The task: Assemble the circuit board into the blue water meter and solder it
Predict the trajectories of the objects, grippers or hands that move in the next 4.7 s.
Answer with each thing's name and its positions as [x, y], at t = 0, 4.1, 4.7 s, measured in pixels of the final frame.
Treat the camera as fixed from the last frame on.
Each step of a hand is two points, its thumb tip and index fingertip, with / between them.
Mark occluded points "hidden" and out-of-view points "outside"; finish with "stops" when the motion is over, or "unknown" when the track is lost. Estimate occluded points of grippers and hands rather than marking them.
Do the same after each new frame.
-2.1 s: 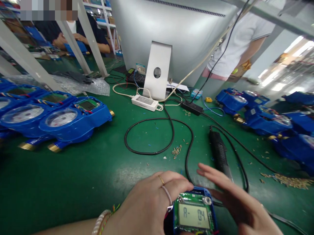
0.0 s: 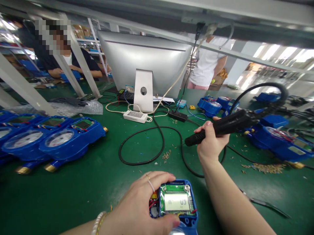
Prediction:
blue water meter with exposed LCD circuit board: [174, 211] [171, 217] [171, 217]
black corded electric screwdriver: [221, 127] [246, 133] [276, 128]
left hand: [173, 222]/[175, 180] [152, 175]/[166, 158] [155, 156]/[161, 162]
right hand: [210, 121]/[214, 117] [248, 113]/[240, 105] [262, 119]/[255, 114]

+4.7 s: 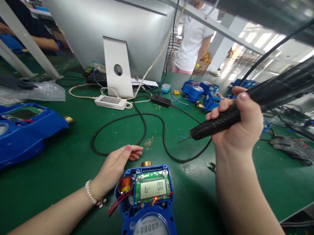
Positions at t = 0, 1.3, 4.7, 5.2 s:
black corded electric screwdriver: [253, 103] [200, 122] hidden hidden
left hand: [132, 144]/[142, 150] [137, 153]/[137, 153] unknown
right hand: [240, 95]/[234, 91] [230, 98]/[207, 88] unknown

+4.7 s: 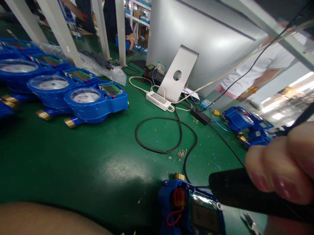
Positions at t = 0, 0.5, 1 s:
blue water meter with exposed LCD circuit board: [191, 214] [191, 214] [190, 227]

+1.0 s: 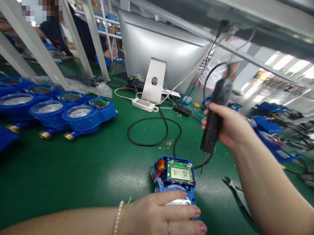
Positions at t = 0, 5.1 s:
blue water meter with exposed LCD circuit board: [175, 186] [263, 142]
black corded electric screwdriver: [216, 116] [207, 160]
left hand: outside [182, 175]/[181, 169]
right hand: [210, 104]/[203, 107] [298, 148]/[285, 146]

